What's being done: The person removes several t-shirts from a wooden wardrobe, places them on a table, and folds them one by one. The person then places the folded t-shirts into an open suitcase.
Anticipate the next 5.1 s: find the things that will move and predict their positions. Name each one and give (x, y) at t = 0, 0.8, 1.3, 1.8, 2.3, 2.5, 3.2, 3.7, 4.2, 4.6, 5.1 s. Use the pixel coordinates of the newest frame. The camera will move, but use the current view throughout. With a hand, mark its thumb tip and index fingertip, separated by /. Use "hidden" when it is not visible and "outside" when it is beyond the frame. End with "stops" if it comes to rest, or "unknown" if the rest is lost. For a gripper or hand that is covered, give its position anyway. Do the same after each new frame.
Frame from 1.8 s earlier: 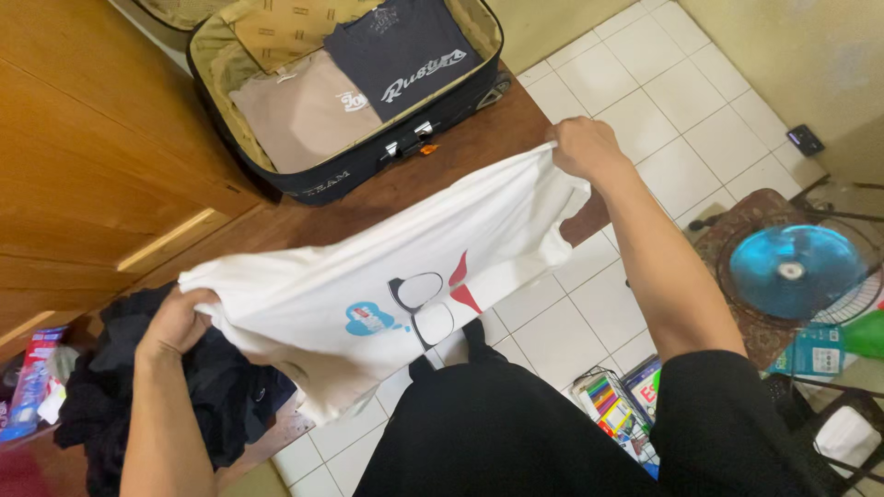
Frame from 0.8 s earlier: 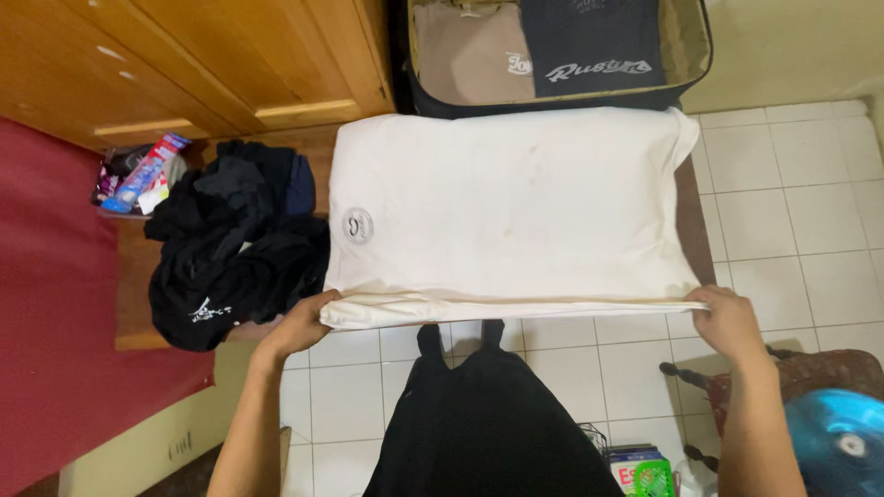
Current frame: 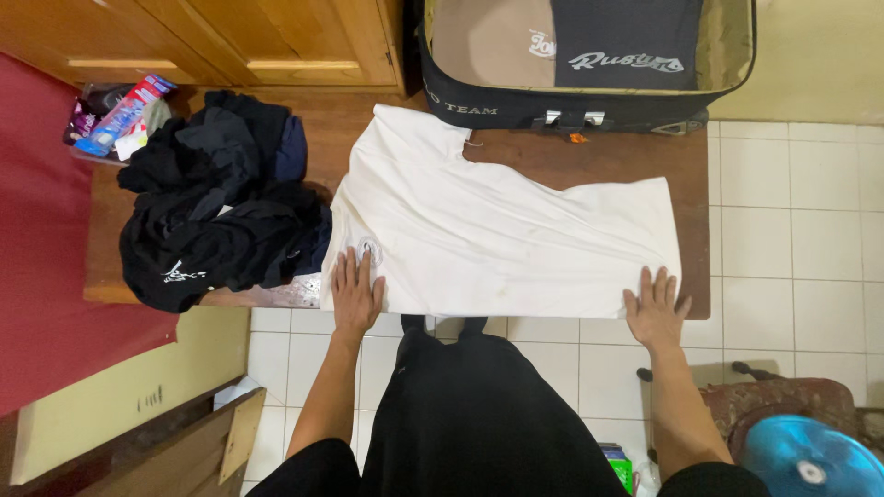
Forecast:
white printed t-shirt: (497, 242) (507, 222) (517, 207) (509, 212) (502, 236) (503, 236) (516, 199) (509, 211) (514, 205) (536, 213) (511, 224)
left hand: (382, 277)/(366, 251) (412, 151)/(396, 125) (384, 119)/(376, 101) (370, 167)/(365, 156) (334, 194)/(331, 181) (338, 189)/(338, 182) (363, 191)/(357, 201) (401, 242)/(399, 233) (408, 250)/(398, 213) (394, 256)/(401, 250) (404, 218)/(382, 193)
right hand: (625, 288)/(646, 264) (632, 183)/(651, 159) (636, 153)/(636, 130) (689, 202)/(689, 191) (659, 195)/(662, 177) (657, 191)/(661, 185) (593, 199)/(585, 187) (461, 230)/(443, 211) (475, 258)/(461, 236) (519, 251)/(514, 243) (641, 218)/(668, 196)

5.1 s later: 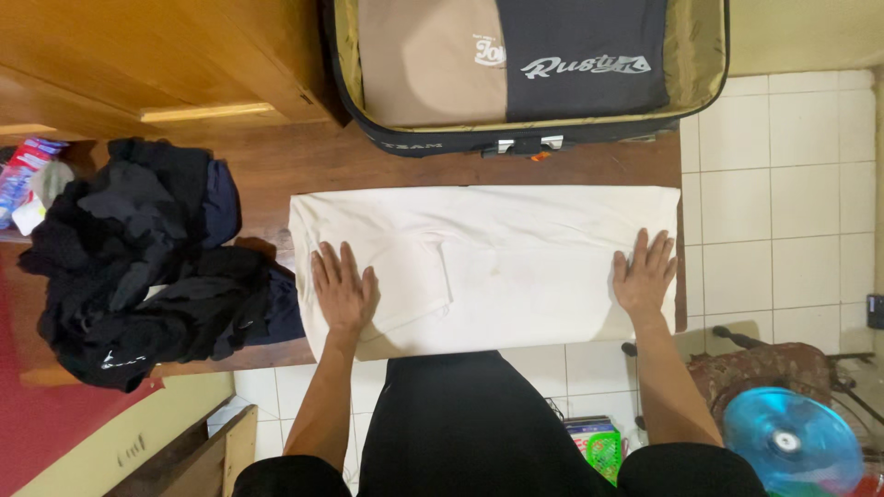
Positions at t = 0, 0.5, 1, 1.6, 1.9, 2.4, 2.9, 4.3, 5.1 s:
white printed t-shirt: (486, 269) (477, 277) (480, 275) (489, 269) (485, 273) (491, 271) (490, 269) (479, 261) (501, 257)
left hand: (369, 269)/(342, 244) (406, 243)/(412, 228) (457, 246)/(448, 210) (347, 223)/(321, 197) (423, 247)/(420, 222) (434, 264)/(438, 250) (425, 271)/(431, 259) (348, 225)/(327, 197) (372, 340)/(383, 318)
right hand: (621, 253)/(649, 230) (654, 217)/(666, 222) (655, 200)/(656, 213) (650, 206)/(677, 195) (582, 223)/(593, 197) (651, 250)/(658, 225) (650, 253)/(651, 246) (604, 212)/(626, 185) (471, 297)/(443, 292)

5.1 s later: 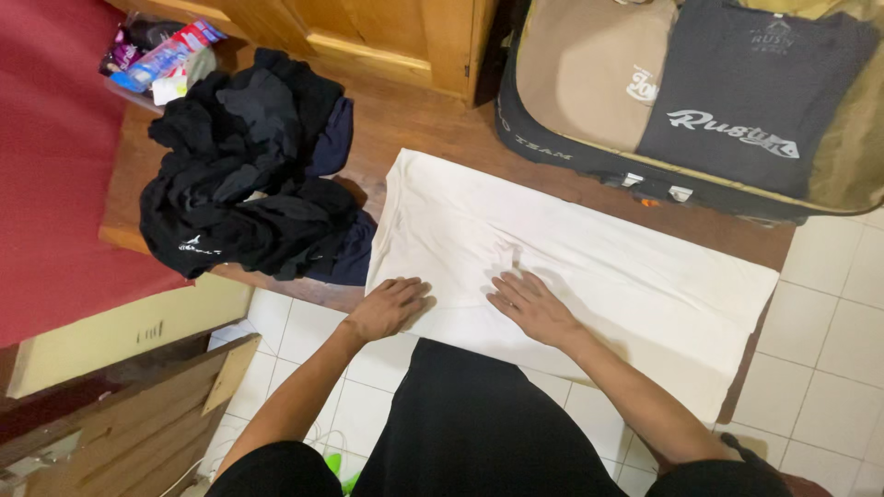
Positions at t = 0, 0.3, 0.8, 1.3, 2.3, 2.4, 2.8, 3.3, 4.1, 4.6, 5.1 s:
white printed t-shirt: (566, 283) (552, 281) (544, 282) (531, 272) (513, 245) (525, 255) (518, 258) (519, 259) (535, 274) (535, 271) (521, 286)
left hand: (413, 315)/(430, 298) (409, 292)/(411, 280) (376, 205)/(379, 194) (392, 158)/(390, 151) (369, 125)/(369, 109) (392, 148)/(389, 128) (372, 166)/(355, 131) (390, 306)/(402, 290) (411, 207)/(405, 199) (416, 230)/(403, 196) (345, 279)/(339, 249)
right hand: (521, 310)/(495, 295) (502, 296)/(495, 288) (504, 257)/(499, 243) (429, 281)/(433, 240) (445, 248)/(437, 228) (475, 214)/(478, 187) (488, 219)/(495, 184) (483, 297)/(474, 284) (490, 228)/(504, 208) (456, 251)/(465, 216) (567, 352)/(600, 331)

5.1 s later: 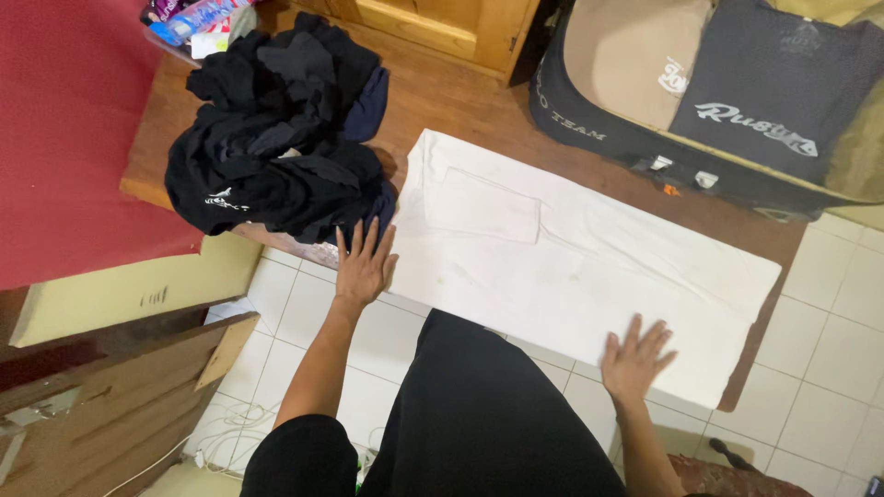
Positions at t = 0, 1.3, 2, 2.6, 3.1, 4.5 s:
white printed t-shirt: (573, 265) (556, 291) (604, 268) (610, 231) (626, 242) (602, 238)
left hand: (395, 255)/(390, 224) (397, 340)/(400, 325) (409, 186)/(406, 174) (429, 241)/(408, 228) (456, 239)/(447, 232) (472, 259)/(458, 254)
right hand: (612, 332)/(642, 312) (684, 433)/(693, 421) (826, 332)/(822, 305) (780, 307)/(806, 317) (807, 321)/(831, 327) (543, 256)/(528, 244)

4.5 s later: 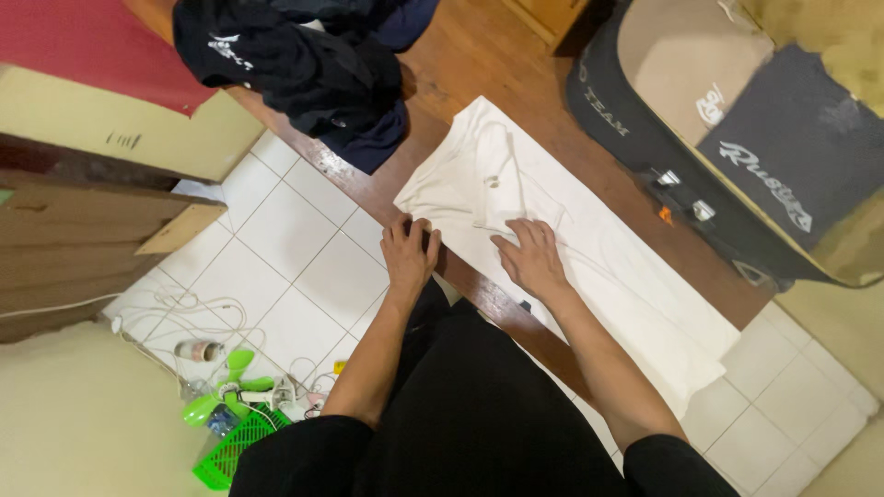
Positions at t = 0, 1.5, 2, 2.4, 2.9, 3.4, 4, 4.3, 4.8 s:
white printed t-shirt: (564, 260) (547, 260) (536, 263) (549, 282) (528, 282) (522, 271) (534, 274) (532, 271) (512, 274)
left hand: (438, 232)/(426, 221) (432, 267)/(431, 244) (368, 222)/(365, 214) (446, 248)/(451, 213) (429, 234)/(449, 208) (497, 236)/(516, 222) (483, 319)/(504, 308) (514, 328)/(535, 312) (524, 343)/(538, 335)
right hand: (504, 255)/(495, 238) (554, 159)/(550, 131) (551, 193)/(548, 176) (509, 319)/(520, 297) (618, 399)/(632, 396) (586, 396)/(592, 403) (595, 385)/(604, 381) (524, 339)/(546, 317) (625, 383)/(643, 371)

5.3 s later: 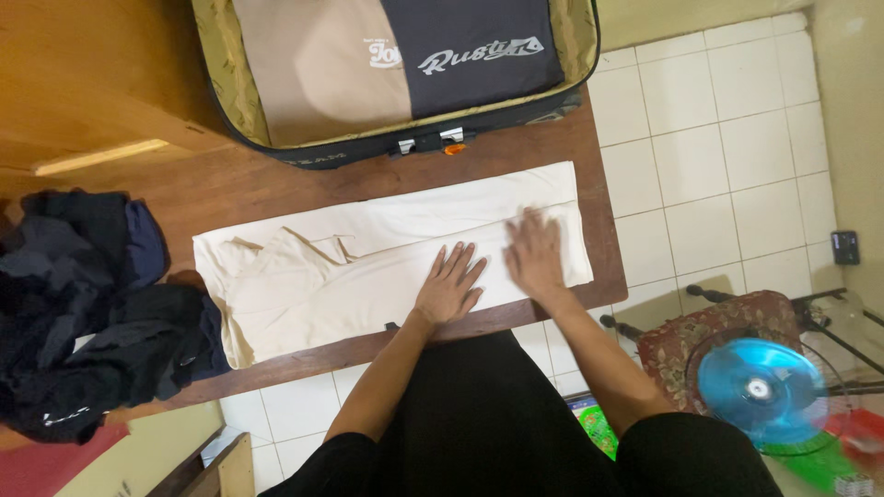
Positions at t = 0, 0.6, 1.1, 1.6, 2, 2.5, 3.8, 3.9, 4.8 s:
white printed t-shirt: (394, 260) (415, 237) (399, 237) (339, 255) (341, 245) (324, 237) (365, 224) (362, 226) (364, 234)
left hand: (480, 288)/(483, 256) (373, 311)/(366, 278) (237, 343)/(216, 328) (230, 327)/(223, 326) (231, 324)/(222, 322) (274, 313)/(264, 293) (274, 296)/(252, 270) (274, 291)/(256, 268) (289, 270)/(270, 244)
right hand: (507, 249)/(510, 220) (523, 230)/(542, 191) (522, 229)/(544, 189) (261, 247)/(238, 227) (297, 178)/(305, 166) (244, 164)/(243, 156) (384, 263)/(384, 226) (379, 246)/(376, 218) (244, 223)/(225, 204)

